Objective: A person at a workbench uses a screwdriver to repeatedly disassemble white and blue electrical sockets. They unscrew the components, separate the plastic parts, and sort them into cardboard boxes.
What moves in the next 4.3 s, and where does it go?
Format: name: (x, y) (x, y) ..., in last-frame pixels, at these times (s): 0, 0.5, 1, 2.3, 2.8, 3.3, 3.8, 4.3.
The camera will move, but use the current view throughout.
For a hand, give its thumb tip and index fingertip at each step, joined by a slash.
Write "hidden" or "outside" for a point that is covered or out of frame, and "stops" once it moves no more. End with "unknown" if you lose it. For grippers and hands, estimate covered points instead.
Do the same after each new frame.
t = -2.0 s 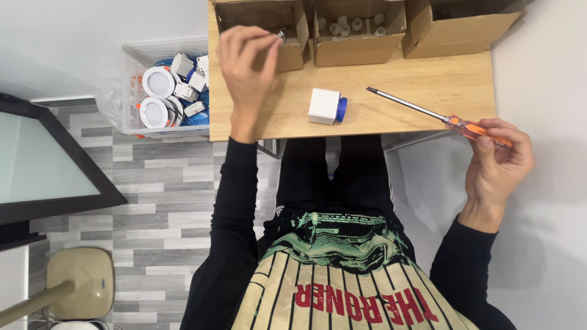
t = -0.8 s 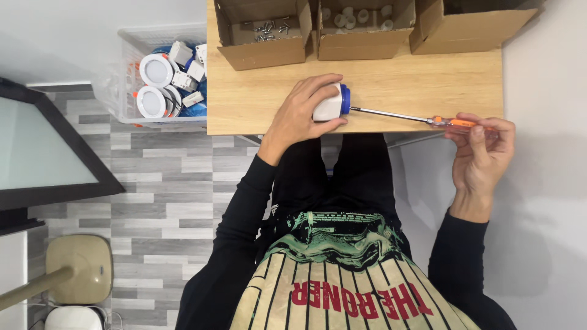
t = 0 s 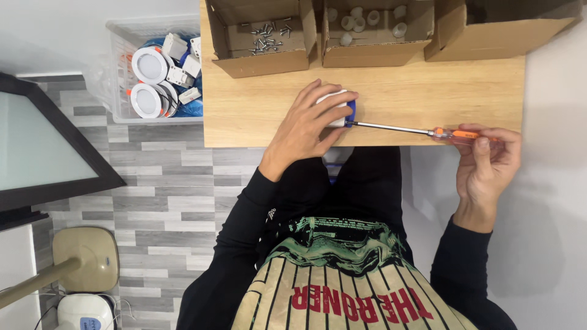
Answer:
right hand: (481, 139)/(486, 135) (485, 131)/(470, 140) (457, 149)/(473, 143) (460, 135)/(463, 137) (456, 147)/(482, 129) (462, 138)/(466, 132) (472, 128)/(452, 133) (452, 151)/(479, 131)

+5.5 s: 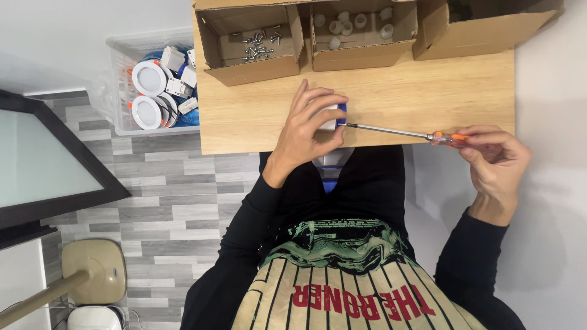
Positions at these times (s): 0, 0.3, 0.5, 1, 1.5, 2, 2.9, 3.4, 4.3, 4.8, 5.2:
orange-handled screwdriver: (426, 137) (430, 126) (437, 111) (417, 99) (411, 96) (409, 96) stops
white socket housing: (327, 116) (321, 115) (323, 115) (327, 117) (323, 125) (327, 129) (330, 121) stops
blue flip-lid socket: (341, 114) (342, 114) (343, 115) (343, 117) (340, 122) (329, 122) (251, 176) (182, 202) outside outside outside
small metal screw: (343, 125) (333, 102) (292, 65) hidden hidden hidden hidden hidden hidden hidden hidden
left hand: (346, 127)/(345, 119) (337, 115)/(332, 109) (291, 73)/(284, 69) (351, 139)/(348, 92) (351, 146)/(351, 100) (341, 143)/(341, 108) (257, 177)/(261, 157) (182, 200)/(184, 183) outside outside outside
right hand: (462, 150)/(472, 143) (471, 139)/(480, 133) (471, 123)/(481, 121) (446, 107)/(454, 95) (430, 112)/(443, 99) (428, 112)/(441, 100) (495, 148)/(500, 159) (490, 173)/(496, 185) outside outside outside

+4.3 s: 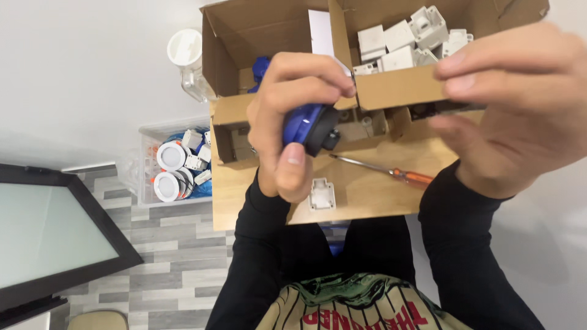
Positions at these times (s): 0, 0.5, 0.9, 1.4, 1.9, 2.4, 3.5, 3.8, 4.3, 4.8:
orange-handled screwdriver: (389, 171) (389, 171) (389, 171) (389, 171) (389, 171) (389, 171) (389, 171) (389, 171) (392, 168) (427, 146)
blue flip-lid socket: (310, 128) (309, 91) (317, 93) (310, 90) (231, 74) (206, 98) (178, 148) (198, 153) (178, 154) (234, 129)
thin black gasket: (353, 87) (336, 74) (340, 78) (344, 82) (396, 67) (495, 57) hidden hidden hidden hidden
left hand: (295, 140)/(333, 99) (297, 101)/(333, 78) (307, 97)/(338, 77) (304, 92)/(332, 74) (221, 83)/(248, 60) (171, 101)/(200, 78) (111, 169)/(131, 133) (153, 171)/(166, 134) (133, 165)/(154, 124) (207, 117)/(244, 89)
right hand: (436, 122)/(454, 88) (380, 97)/(394, 72) (357, 78)/(356, 71) (353, 64)/(356, 79) (421, 61)/(420, 69) (535, 50)/(520, 38) (490, 80)/(498, 61) (412, 152)/(420, 140) (381, 172)/(376, 165) (434, 153)/(412, 144)

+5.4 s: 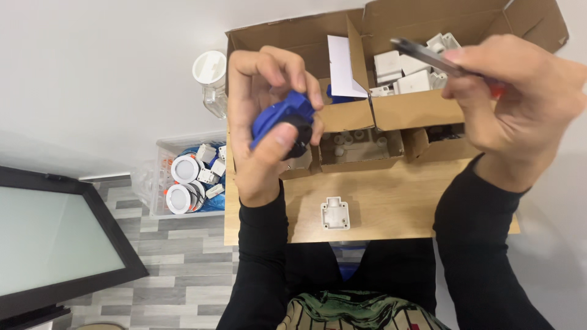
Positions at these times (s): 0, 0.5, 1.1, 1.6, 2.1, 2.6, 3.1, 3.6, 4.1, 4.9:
orange-handled screwdriver: (468, 76) (423, 104) (425, 102) (434, 99) (418, 96) (455, 112) (421, 126) (427, 118) (406, 116) (397, 125)
blue flip-lid socket: (284, 126) (290, 106) (290, 106) (300, 101) (295, 97) (284, 95) (283, 114) (291, 111) (285, 108) (262, 113)
left hand: (288, 127)/(279, 89) (259, 82)/(277, 66) (238, 67)/(293, 80) (278, 49)/(310, 59) (281, 51)/(304, 53) (264, 59)/(279, 55) (260, 69)/(278, 67) (271, 67)/(291, 68) (263, 60)/(285, 72) (232, 76)/(250, 70)
right hand: (456, 71)/(457, 58) (401, 103)/(395, 92) (390, 101)/(376, 109) (408, 77)/(381, 108) (400, 84)/(364, 101) (441, 79)/(392, 98) (414, 104)/(360, 123) (379, 100)/(360, 122) (394, 94)/(340, 113) (368, 106)/(330, 126)

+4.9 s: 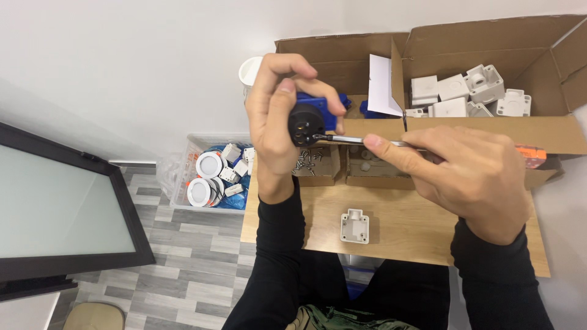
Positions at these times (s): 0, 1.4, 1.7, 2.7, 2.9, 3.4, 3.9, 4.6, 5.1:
orange-handled screwdriver: (436, 148) (533, 239) (553, 267) (573, 270) (581, 273) (583, 271) (586, 269) (584, 152) (477, 141)
blue flip-lid socket: (312, 119) (269, 118) (269, 102) (276, 79) (269, 77) (237, 110) (236, 104) (297, 95) (431, 111)
left hand: (292, 83)/(307, 80) (238, 94)/(254, 81) (241, 105)/(245, 69) (266, 101)/(252, 58) (270, 106)/(233, 58) (263, 154)/(180, 84) (273, 131)/(186, 87) (343, 114)/(291, 50) (427, 105)/(452, 77)
right hand: (408, 126)/(370, 140) (502, 275)/(479, 254) (484, 317)/(484, 309) (495, 329)/(495, 302) outside/(493, 315) outside/(488, 320) outside/(490, 321) (560, 152)/(557, 125) (405, 148)/(439, 84)

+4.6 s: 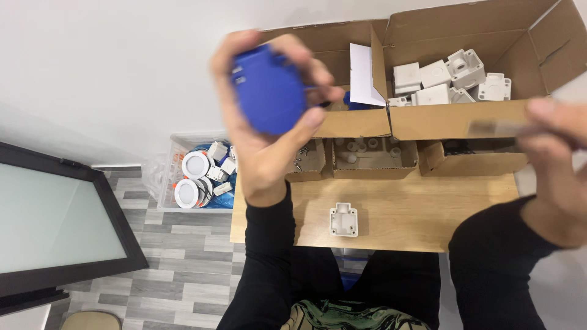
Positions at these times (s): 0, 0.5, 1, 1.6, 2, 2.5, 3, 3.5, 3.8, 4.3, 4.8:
orange-handled screwdriver: (564, 133) (459, 128) (471, 140) (481, 92) (481, 89) (458, 112) (453, 128) (438, 136) (434, 134) (432, 138) (431, 138)
blue flip-lid socket: (269, 90) (412, 100) (410, 116) (387, 114) (378, 111) (375, 113) (381, 113) (378, 110) stops
left hand: (320, 107)/(258, 41) (406, 94)/(432, 63) (395, 85)/(436, 81) (372, 75)/(420, 106) (360, 70)/(410, 102) (354, 73)/(415, 83) (353, 72)/(413, 78) (359, 73)/(413, 71) (361, 77)/(411, 70) (361, 79)/(412, 69) (364, 83)/(414, 69)
right hand: (542, 134)/(538, 107) (387, 140)/(418, 71) (418, 160)/(421, 82) (476, 63)/(406, 97) (470, 72)/(409, 70) (428, 134)/(414, 56) (381, 158)/(410, 60) (362, 151)/(407, 67) (362, 149)/(405, 70) (362, 147)/(403, 75) (359, 148)/(398, 75)

